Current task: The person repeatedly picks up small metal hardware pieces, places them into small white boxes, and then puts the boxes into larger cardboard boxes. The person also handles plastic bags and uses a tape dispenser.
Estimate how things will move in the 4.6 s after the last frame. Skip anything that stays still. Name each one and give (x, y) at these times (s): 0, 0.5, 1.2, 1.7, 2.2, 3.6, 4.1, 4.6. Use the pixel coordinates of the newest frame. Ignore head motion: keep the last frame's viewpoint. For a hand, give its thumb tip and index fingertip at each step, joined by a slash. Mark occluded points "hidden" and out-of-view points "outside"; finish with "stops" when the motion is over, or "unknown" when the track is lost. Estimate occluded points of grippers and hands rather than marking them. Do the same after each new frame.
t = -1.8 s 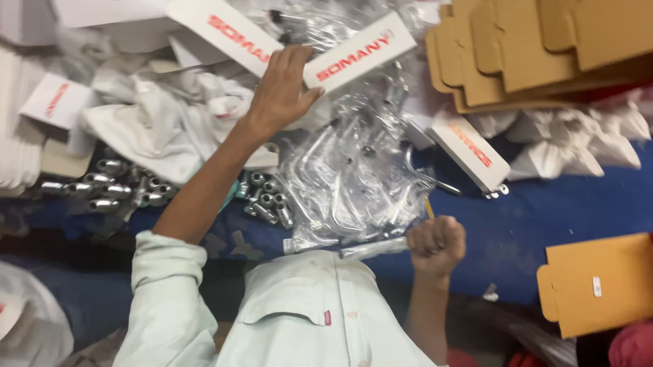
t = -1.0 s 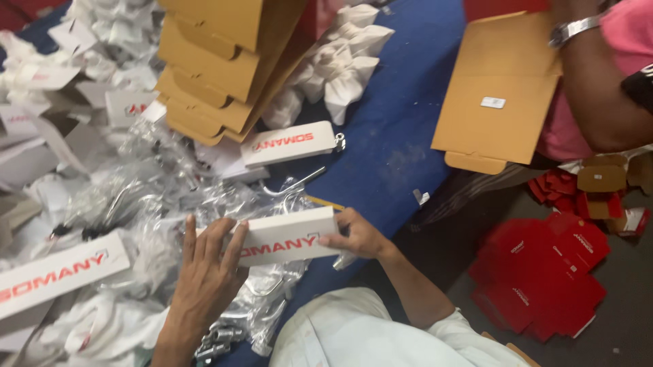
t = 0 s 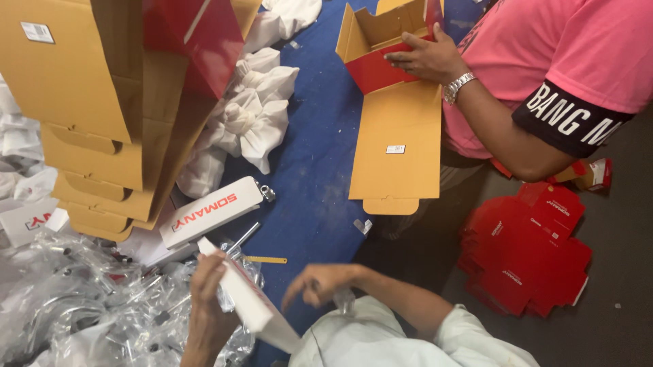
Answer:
white SOMANY box: (250, 298) (300, 253) (285, 304) (271, 290) (275, 288) (284, 273) (295, 260) (285, 258)
bent chrome pipe in plastic bag: (344, 300) (324, 277) (316, 259) (310, 246) (284, 236) (272, 261) (269, 268) hidden
left hand: (260, 296)/(235, 270) (262, 250)/(252, 234) (285, 307)/(287, 244) (267, 277)/(253, 267) (256, 287)/(258, 277) (299, 285)/(273, 254) (304, 276)/(299, 259) (296, 277)/(258, 253)
right hand: (317, 312)/(291, 308) (309, 235)/(303, 232) (293, 284)/(275, 268) (326, 223)/(322, 219) (289, 234)/(281, 231) (318, 217)/(326, 232) (271, 266)/(265, 248) (278, 283)/(266, 270)

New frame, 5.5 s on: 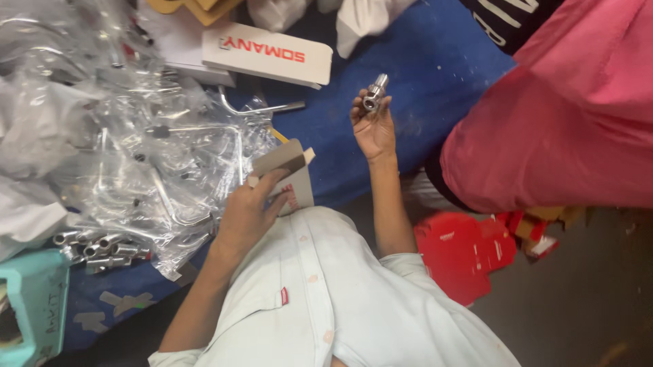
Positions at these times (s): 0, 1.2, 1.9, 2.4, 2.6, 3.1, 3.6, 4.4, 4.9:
white SOMANY box: (286, 178) (296, 186) (301, 191) (300, 186) (297, 188) (292, 200) (292, 195) (292, 193) (279, 185)
small chrome fitting: (374, 94) (301, 172) (307, 184) (306, 181) hidden hidden hidden hidden hidden
left hand: (291, 195)/(287, 171) (302, 210)/(302, 189) (305, 209)/(304, 194) (295, 202)/(276, 182) (293, 206)/(290, 190) (289, 202)/(288, 186) (282, 181)/(281, 170) (285, 187)/(288, 176) (286, 199)/(276, 180)
right hand: (387, 92)/(370, 84) (301, 179)/(300, 165) (319, 188)/(317, 179) (326, 166)/(314, 161) (301, 182)/(299, 175) (301, 189)/(292, 175) (304, 175)/(295, 165) (294, 193)/(290, 166) (282, 187)/(271, 171)

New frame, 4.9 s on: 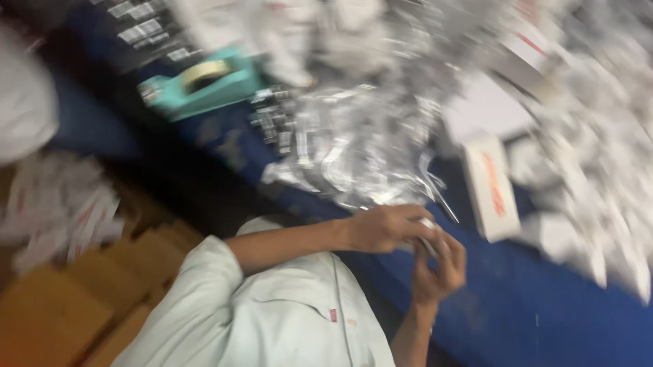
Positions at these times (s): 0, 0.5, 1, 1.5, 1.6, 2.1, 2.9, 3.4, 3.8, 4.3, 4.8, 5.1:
white SOMANY box: (426, 236) (418, 224) (418, 222) (418, 219) (420, 215) (416, 210) (426, 214) (423, 231) (428, 237) (426, 232) (388, 221) (291, 191)
strip of clear tape: hidden hidden (206, 72) (189, 83) (190, 85) (243, 121) hidden hidden hidden hidden hidden hidden
left hand: (416, 248)/(436, 235) (205, 100)/(200, 91) (201, 68)/(198, 80) (177, 89)/(183, 103) (179, 86)/(185, 99) (245, 135)/(254, 147) (422, 216)/(434, 184) (418, 229)/(436, 203) (422, 239)/(436, 220) (414, 229)/(429, 210) (357, 224)/(368, 196) (275, 221)/(279, 197)
right hand: (419, 235)/(436, 224) (435, 222)/(460, 215) (434, 224)/(460, 220) (430, 220)/(458, 214) (432, 220)/(459, 213) (426, 208)/(454, 204) (418, 215)/(459, 218) (430, 227)/(443, 221) (435, 235)/(446, 229) (443, 234)/(445, 228) (398, 215)/(419, 199) (333, 161)/(326, 146)

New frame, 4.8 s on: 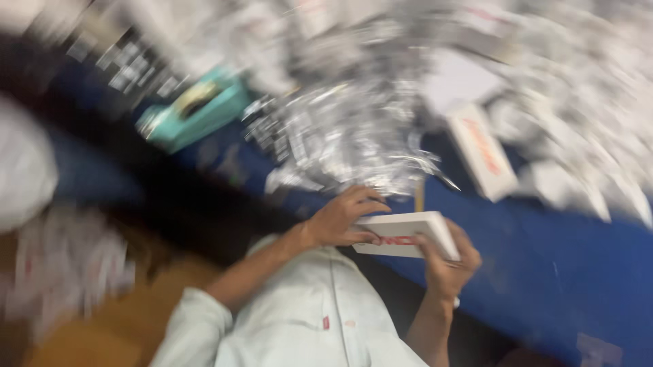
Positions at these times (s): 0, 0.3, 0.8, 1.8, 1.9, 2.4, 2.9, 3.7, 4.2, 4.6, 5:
white SOMANY box: (404, 236) (308, 211) (173, 260) hidden hidden hidden hidden hidden hidden hidden hidden
white SOMANY box: (482, 151) (482, 151) (482, 151) (482, 151) (482, 151) (482, 151) (463, 207) (347, 191) (399, 209) (413, 221) (431, 254)
left hand: (374, 240)/(383, 212) (293, 240)/(294, 216) (177, 252)/(176, 253) (239, 218)/(251, 220) (253, 219)/(263, 223) (309, 236)/(314, 238) (317, 222)/(326, 217) (304, 202)/(302, 178) (299, 213)/(304, 196) (268, 177)/(271, 173) (330, 220)/(344, 214)
right hand: (414, 230)/(433, 213) (351, 182)/(342, 166) (268, 251)/(266, 239) (249, 242)/(249, 234) (261, 237)/(261, 230) (421, 194)/(457, 183) (435, 255)/(423, 220) (404, 255)/(391, 226) (375, 223)/(404, 214) (401, 241)/(418, 231) (421, 268)/(435, 261)

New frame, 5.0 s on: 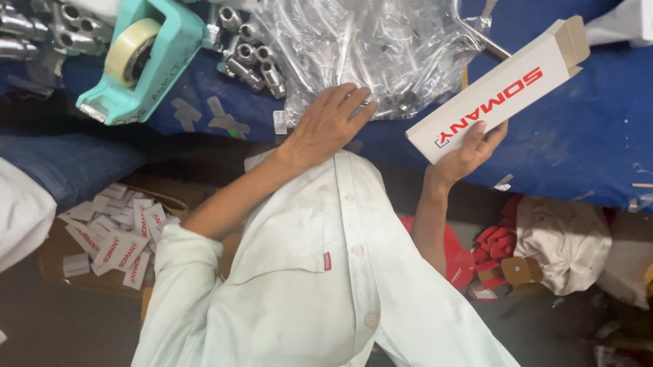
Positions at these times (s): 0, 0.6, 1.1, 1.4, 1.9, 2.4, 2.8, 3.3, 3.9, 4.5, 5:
white SOMANY box: (492, 99) (483, 56) (487, 39) (487, 39) (487, 39) (487, 39) (487, 39) (487, 39) (487, 39) (446, 30) (399, 123)
bent chrome pipe in plastic bag: (342, 76) (334, 87) (391, 130) (361, 166) (393, 158) (366, 103) (383, 155) (392, 239) (399, 121) (446, 135) (506, 155)
left hand: (353, 117)/(367, 101) (255, 104)/(257, 79) (321, 129)/(332, 104) (317, 157)/(351, 149) (337, 179)/(360, 137) (346, 121)/(352, 116) (362, 180)/(376, 177) (366, 218)/(378, 238) (385, 138)/(385, 104) (408, 90)/(411, 25) (399, 121)/(424, 75)
right hand: (483, 123)/(499, 105) (477, 73)/(502, 55) (478, 83)/(463, 59) (486, 128)/(425, 150) (511, 75)/(459, 132) (420, 73)/(412, 114) (498, 82)/(462, 120) (458, 180)/(448, 175) (514, 97)/(476, 121) (453, 52)/(448, 46) (560, 172)/(574, 168)

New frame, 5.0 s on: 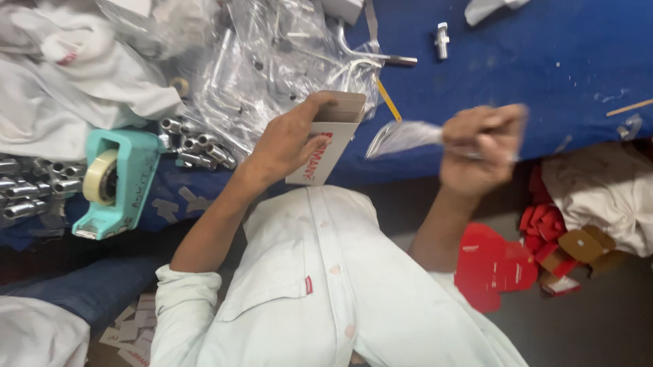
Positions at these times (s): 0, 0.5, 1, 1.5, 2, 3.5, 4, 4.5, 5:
white SOMANY box: (326, 141) (324, 141) (324, 138) (330, 123) (329, 137) (318, 143) (322, 135) (326, 146) (320, 151)
bent chrome pipe in plastic bag: (418, 137) (365, 114) (346, 114) hidden hidden hidden hidden hidden hidden
small chrome fitting: (442, 40) (442, 40) (442, 40) (442, 40) (450, 18) (326, 124) (330, 134) (334, 143) hidden
left hand: (331, 139)/(332, 96) (330, 139)/(326, 96) (325, 147)/(316, 101) (321, 152)/(322, 103) (327, 150)/(329, 129) (319, 163)/(324, 147) (320, 161)/(321, 146) (318, 158)/(319, 135) (319, 147)/(318, 131)
right hand: (475, 135)/(485, 127) (474, 100)/(460, 113) (359, 98)/(373, 84) (311, 165)/(311, 130) (437, 16)/(456, 1) (322, 143)/(327, 124) (327, 169)/(342, 147) (339, 131)/(335, 118) (336, 138)/(327, 121)

